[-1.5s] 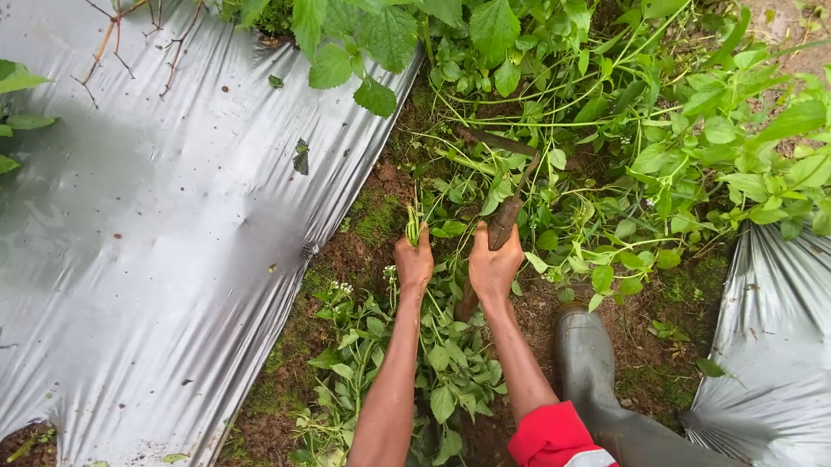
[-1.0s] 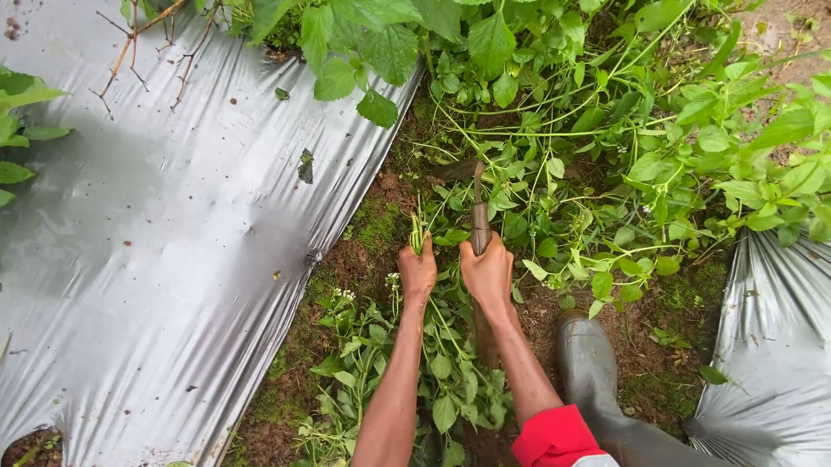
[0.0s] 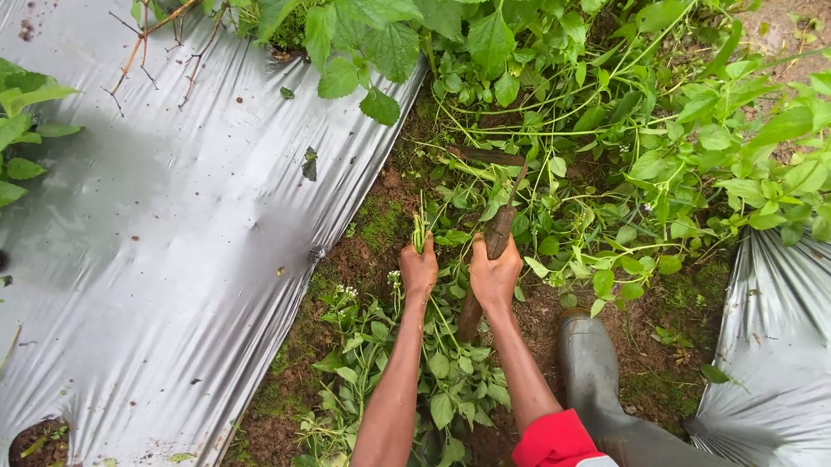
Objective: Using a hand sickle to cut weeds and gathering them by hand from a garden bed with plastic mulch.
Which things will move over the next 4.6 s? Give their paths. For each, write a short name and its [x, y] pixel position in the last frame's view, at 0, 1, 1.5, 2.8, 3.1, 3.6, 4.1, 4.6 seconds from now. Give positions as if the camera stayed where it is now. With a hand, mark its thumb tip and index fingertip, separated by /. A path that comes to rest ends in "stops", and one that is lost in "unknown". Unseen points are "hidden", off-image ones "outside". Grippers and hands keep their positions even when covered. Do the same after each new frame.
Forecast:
hand sickle with wooden handle: [497, 233] [475, 238] [487, 237] [472, 238] [512, 225] [515, 222] [524, 226] [496, 276]
left hand: [427, 243]/[433, 258] [431, 245]/[435, 261] [431, 244]/[437, 261] [434, 248]/[439, 265] [434, 248]/[438, 265] [439, 252]/[448, 261] [451, 234]/[458, 250] [433, 234]/[441, 247]
right hand: [481, 239]/[480, 248] [462, 256]/[466, 261] [474, 255]/[477, 259] [463, 259]/[467, 263] [491, 229]/[488, 232] [498, 231]/[497, 240] [501, 230]/[501, 244] [480, 286]/[476, 293]

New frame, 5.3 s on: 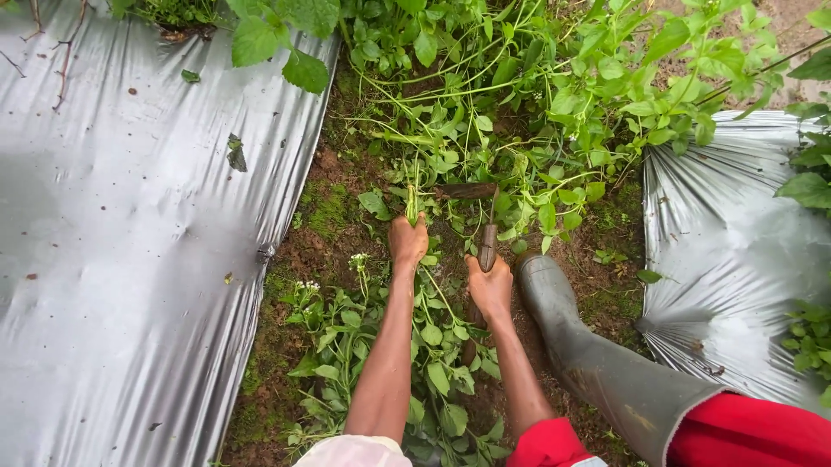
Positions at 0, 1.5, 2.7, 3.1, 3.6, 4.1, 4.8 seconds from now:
hand sickle with wooden handle: [487, 249] [484, 231] [488, 240] [483, 239] [475, 234] [440, 216] [445, 216]
bunch of leafy weeds with white flowers: [387, 348] [401, 340] [400, 342] [397, 345] [404, 345] [367, 333] [306, 409]
left hand: [419, 218]/[423, 233] [425, 224]/[428, 242] [425, 226]/[433, 240] [400, 230]/[408, 237] [394, 218]/[378, 229] [381, 235]/[348, 234] [374, 340]/[341, 330]
right hand: [472, 260]/[472, 271] [469, 233]/[469, 245] [469, 250]/[470, 256] [464, 246]/[463, 252] [455, 238]/[453, 245] [421, 207]/[425, 218] [434, 205]/[438, 216]

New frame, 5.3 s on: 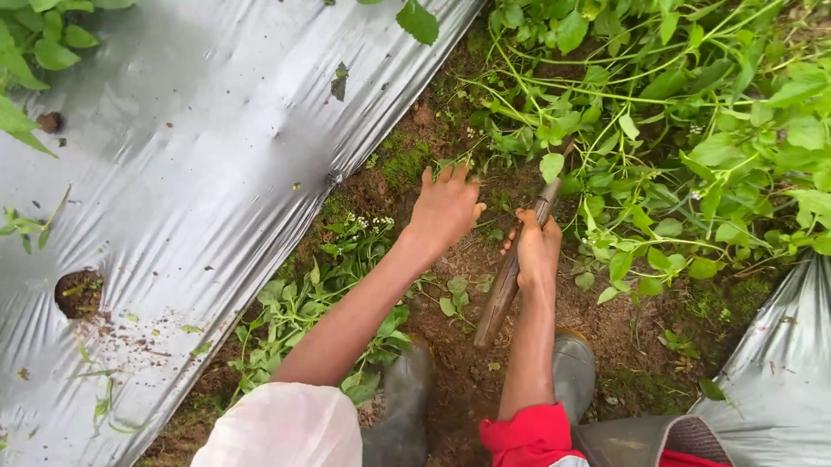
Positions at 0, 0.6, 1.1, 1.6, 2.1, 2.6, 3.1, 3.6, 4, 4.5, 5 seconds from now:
hand sickle with wooden handle: [543, 210] [559, 244] [567, 244] [561, 238] [551, 237] [545, 232] [550, 238] [548, 236] [535, 234] [493, 251] [489, 249]
left hand: [481, 207]/[472, 185] [490, 203]/[495, 204] [466, 189]/[465, 185] [471, 204]/[441, 203] [467, 204]/[451, 216] [498, 238]/[483, 249] [455, 175]/[455, 179] [442, 188]/[445, 192] [449, 209]/[446, 210] [458, 186]/[445, 201] [439, 202]/[435, 202]
right hand: [520, 213]/[518, 218] [538, 246]/[534, 249] [544, 246]/[540, 250] [539, 237]/[535, 239] [531, 237]/[527, 239] [526, 234]/[525, 238] [531, 238]/[529, 242] [530, 237]/[527, 243] [520, 229]/[510, 242] [479, 248]/[473, 263] [476, 247]/[469, 263]

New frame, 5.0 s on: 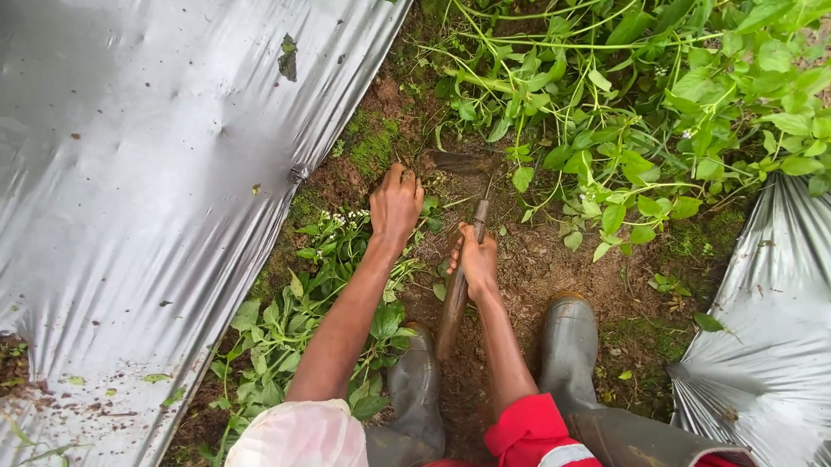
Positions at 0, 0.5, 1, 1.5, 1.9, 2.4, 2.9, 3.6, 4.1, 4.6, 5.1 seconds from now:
hand sickle with wooden handle: [478, 224] [508, 211] [472, 243] [593, 236] [582, 230] [587, 238] [618, 229] [616, 232] [623, 237] [620, 232] [590, 234]
left hand: [416, 184]/[411, 185] [435, 202]/[434, 203] [442, 158]/[437, 178] [522, 211]/[507, 196] [508, 195]/[502, 197] [527, 210]/[536, 204] [558, 187]/[558, 173] [529, 202]/[532, 196] [532, 213]/[534, 211] [525, 203]/[531, 199] [532, 200]/[494, 182]
right hand: [464, 225]/[459, 243] [497, 202]/[485, 219] [459, 242]/[452, 260] [581, 225]/[567, 236] [566, 223]/[555, 235] [601, 220]/[588, 232] [610, 228]/[593, 235] [609, 229]/[592, 235] [607, 229]/[596, 239] [605, 226]/[593, 235] [583, 221]/[575, 231]

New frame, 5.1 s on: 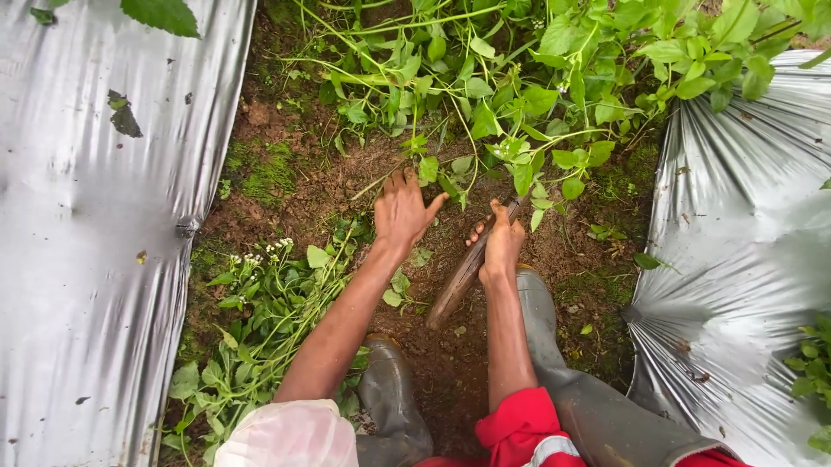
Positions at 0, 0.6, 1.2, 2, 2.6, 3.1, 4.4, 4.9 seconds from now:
hand sickle with wooden handle: [504, 214] [509, 220] [518, 218] [438, 245] [404, 256] [380, 279] [390, 259] [401, 242]
left hand: [448, 190]/[409, 180] [419, 194]/[418, 198] [447, 206]/[454, 198] [361, 210]/[363, 204] [341, 233]/[333, 224] [360, 225]/[337, 196] [334, 194]/[330, 193] [361, 206]/[353, 197]
right hand: [494, 202]/[489, 214] [497, 207]/[494, 221] [501, 211]/[497, 224] [422, 240]/[416, 253] [389, 252]/[382, 263] [365, 278]/[358, 292] [374, 272]/[375, 283] [386, 242]/[384, 256]

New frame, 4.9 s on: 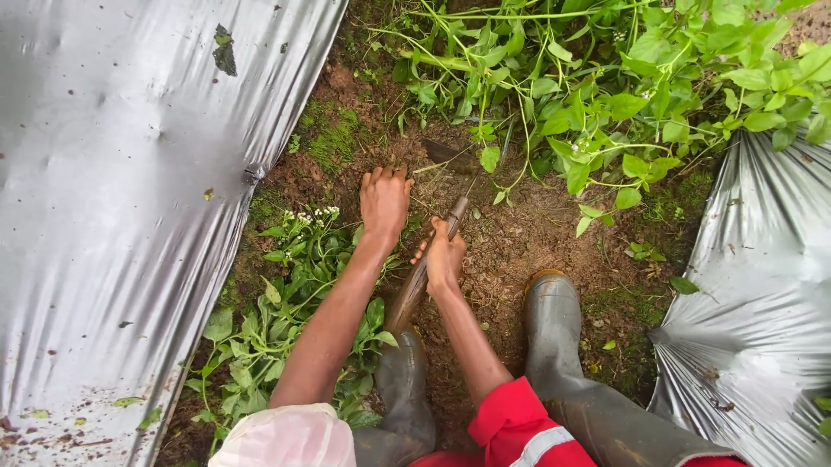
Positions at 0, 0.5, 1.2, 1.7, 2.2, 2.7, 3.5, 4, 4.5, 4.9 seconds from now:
hand sickle with wooden handle: [451, 223] [438, 239] [436, 218] [447, 227] [498, 222] [502, 214] [504, 199] [522, 215] [538, 205] [544, 175]
left hand: [411, 184]/[404, 175] [392, 175]/[389, 169] [383, 189]/[382, 185] [405, 172]/[397, 168] [475, 168]/[471, 149] [440, 107]/[427, 80] [432, 156]/[431, 157] [466, 188]/[465, 199] [484, 163]/[468, 166] [458, 67]/[443, 75]
right hand: [435, 221]/[431, 235] [422, 240]/[416, 252] [422, 215]/[415, 225] [430, 229]/[422, 239] [482, 220]/[473, 230] [487, 216]/[478, 225] [487, 198]/[482, 209] [513, 203]/[504, 216] [524, 198]/[514, 207] [527, 167]/[519, 177]

